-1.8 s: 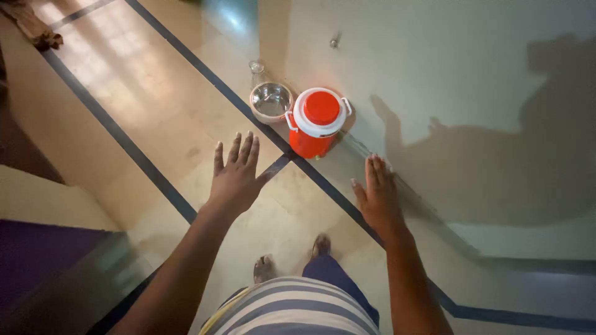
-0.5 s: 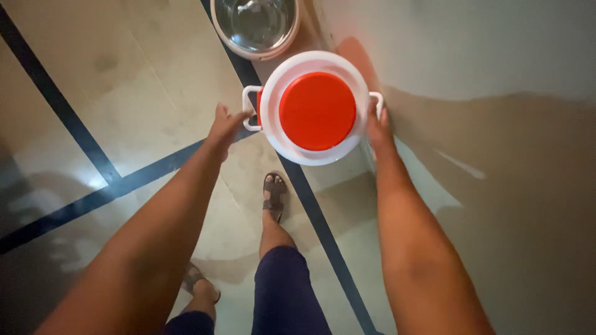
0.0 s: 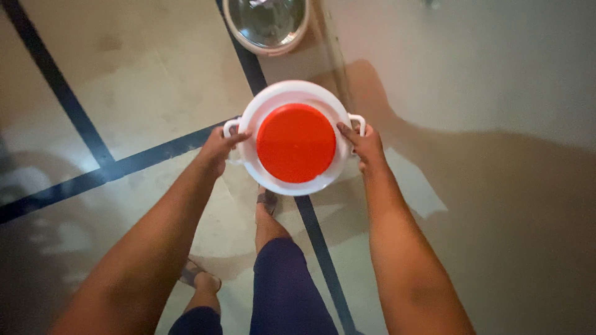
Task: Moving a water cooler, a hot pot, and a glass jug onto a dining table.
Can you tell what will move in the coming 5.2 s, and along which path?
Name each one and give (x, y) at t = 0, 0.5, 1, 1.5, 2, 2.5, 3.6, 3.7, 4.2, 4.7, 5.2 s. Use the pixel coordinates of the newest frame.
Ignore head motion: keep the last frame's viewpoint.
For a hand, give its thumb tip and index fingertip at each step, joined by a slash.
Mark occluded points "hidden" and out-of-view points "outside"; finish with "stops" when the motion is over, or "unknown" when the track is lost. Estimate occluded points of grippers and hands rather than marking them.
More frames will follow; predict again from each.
red and white water cooler: (294, 139) (244, 154) outside outside hidden outside hidden hidden hidden hidden hidden
round red screw lid: (296, 143) (226, 148) hidden hidden hidden hidden hidden hidden hidden hidden hidden
left hand: (251, 133)/(249, 132) (171, 155)/(175, 164) outside unknown
right hand: (341, 126)/(350, 128) (303, 116)/(315, 118) outside/(6, 124) unknown

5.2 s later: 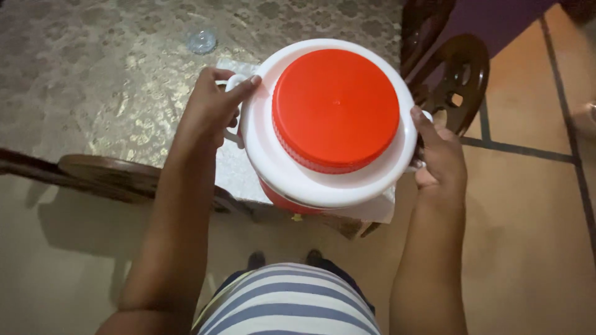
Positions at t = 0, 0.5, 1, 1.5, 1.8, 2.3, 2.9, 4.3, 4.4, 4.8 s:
red and white water cooler: (328, 128) (300, 127) (297, 132) (302, 137) (299, 144) (303, 144) (309, 140) (314, 147) (315, 147) (307, 145)
round red screw lid: (336, 108) (308, 111) (306, 115) (312, 120) (310, 122) (315, 120) (323, 116) (329, 121) (330, 121) (322, 119)
left hand: (258, 79)/(229, 77) (236, 79)/(217, 77) (232, 73)/(220, 79) (214, 101)/(219, 108) (216, 99)/(231, 101) (230, 106)/(246, 103) (233, 112)/(237, 103) (240, 113)/(247, 105) (242, 113)/(248, 104) (237, 113)/(244, 104)
right hand: (417, 111)/(407, 117) (382, 115)/(376, 123) (385, 122)/(373, 133) (386, 156)/(377, 157) (394, 148)/(393, 134) (383, 148)/(370, 133) (392, 191)/(381, 171) (409, 193)/(399, 175) (398, 168)/(390, 152) (393, 158)/(387, 144)

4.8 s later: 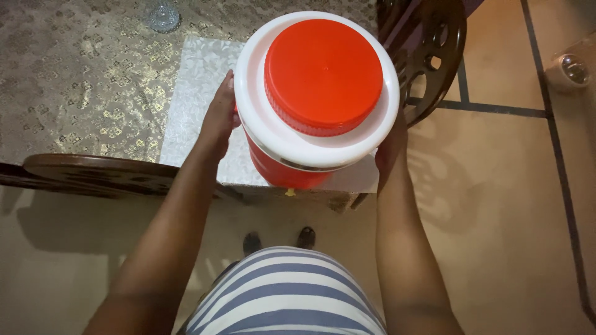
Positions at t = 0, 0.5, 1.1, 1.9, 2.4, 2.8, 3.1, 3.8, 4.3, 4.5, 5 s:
left hand: (232, 79)/(235, 70) (255, 61)/(249, 41) (259, 54)/(261, 39) (258, 50)/(263, 33) (265, 55)/(250, 31) (262, 54)/(241, 24) (258, 52)/(235, 24) (261, 51)/(244, 12) (265, 52)/(246, 12) (266, 51)/(239, 13) (269, 52)/(242, 7)
right hand: (403, 104)/(394, 91) (413, 67)/(414, 45) (380, 58)/(368, 55) (384, 72)/(381, 56) (396, 66)/(399, 51) (392, 66)/(398, 45) (391, 69)/(396, 43) (395, 69)/(398, 47) (390, 72)/(395, 46) (387, 71)/(397, 44) (388, 74)/(399, 48)

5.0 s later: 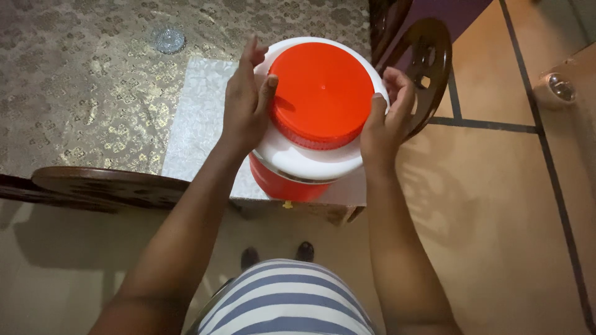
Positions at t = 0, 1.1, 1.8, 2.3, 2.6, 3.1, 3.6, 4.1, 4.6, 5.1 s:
left hand: (274, 74)/(251, 35) (276, 75)/(262, 42) (274, 74)/(260, 41) (276, 74)/(259, 38) (275, 74)/(260, 45) (277, 75)/(253, 41) (279, 76)/(256, 37) (274, 75)/(262, 48) (281, 81)/(268, 43) (279, 78)/(261, 39)
right hand: (381, 95)/(390, 73) (382, 100)/(392, 74) (384, 100)/(396, 73) (387, 104)/(396, 76) (386, 99)/(396, 72) (389, 99)/(400, 74) (393, 99)/(399, 77) (389, 95)/(398, 72) (384, 92)/(391, 69) (390, 94)/(393, 71)

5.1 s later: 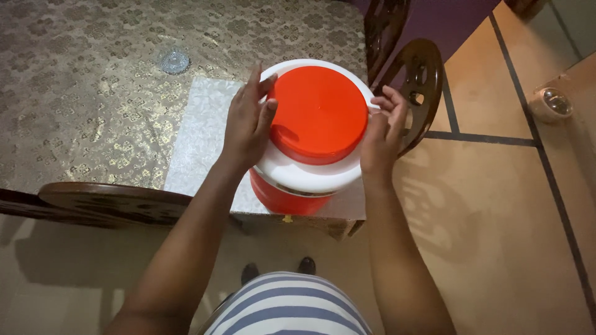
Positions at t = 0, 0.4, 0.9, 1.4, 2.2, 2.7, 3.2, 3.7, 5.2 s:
round red screw lid: (317, 112) (317, 111) (315, 110) (314, 112) (317, 117) (319, 124) (340, 121) stops
left hand: (275, 99)/(258, 63) (279, 99)/(254, 61) (278, 102)/(271, 76) (310, 106)/(275, 78) (310, 115)/(283, 78) (302, 114)/(284, 84) (330, 138)/(329, 117) (390, 183)/(388, 142) (502, 204)/(516, 165)
right hand: (382, 110)/(384, 89) (380, 109)/(387, 88) (370, 105)/(374, 85) (347, 103)/(361, 83) (366, 109)/(365, 94) (371, 116)/(366, 103) (389, 161)/(407, 134) (396, 207)/(413, 170) (559, 243)/(584, 223)

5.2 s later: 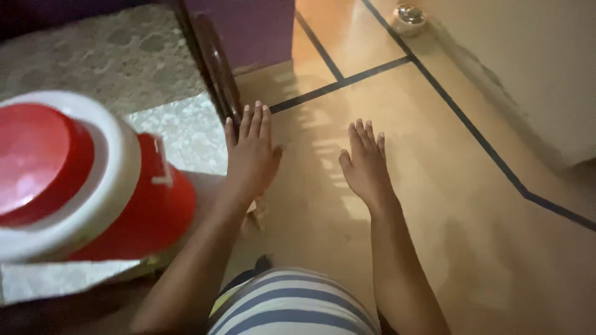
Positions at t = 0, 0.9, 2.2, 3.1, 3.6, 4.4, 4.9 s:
left hand: (279, 146)/(264, 108) (337, 75)/(327, 39) outside outside outside outside (480, 7)/outside
right hand: (344, 152)/(354, 124) (394, 98)/(412, 76) (508, 19)/(527, 0) outside outside (510, 41)/(497, 57) (488, 37)/(489, 41)

